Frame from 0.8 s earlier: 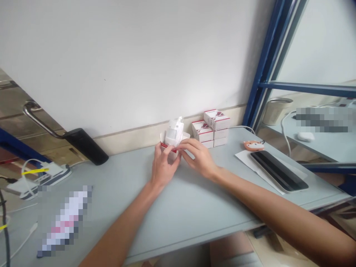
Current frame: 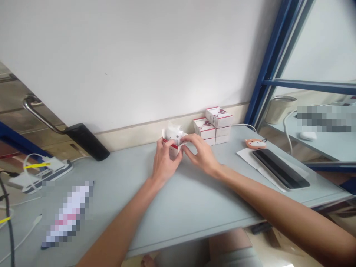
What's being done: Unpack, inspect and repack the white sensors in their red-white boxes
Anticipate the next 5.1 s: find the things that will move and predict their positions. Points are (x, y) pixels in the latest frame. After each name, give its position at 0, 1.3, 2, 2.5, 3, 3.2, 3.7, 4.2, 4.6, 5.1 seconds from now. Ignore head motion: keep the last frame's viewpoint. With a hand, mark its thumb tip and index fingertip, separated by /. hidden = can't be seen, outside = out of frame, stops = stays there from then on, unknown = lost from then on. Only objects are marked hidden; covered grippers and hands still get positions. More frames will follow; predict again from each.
red-white sensor box: (172, 149) (177, 152) (176, 152) (176, 151) (174, 148) (176, 145) (179, 147) (152, 145) (154, 144) (157, 145)
left hand: (180, 151)/(175, 141) (185, 151)/(176, 142) (187, 152)/(170, 138) (184, 151)/(174, 137) (183, 152)/(172, 138) (184, 153)/(171, 135) (182, 157)/(172, 134) (157, 150)/(149, 144) (163, 152)/(156, 142) (160, 153)/(158, 142)
right hand: (185, 147)/(181, 140) (186, 141)/(193, 126) (186, 145)/(183, 140) (184, 145)/(180, 142) (181, 149)/(175, 144) (188, 142)/(180, 139) (201, 136)/(198, 128) (203, 139)/(198, 129) (202, 139)/(197, 129) (200, 138)/(197, 128)

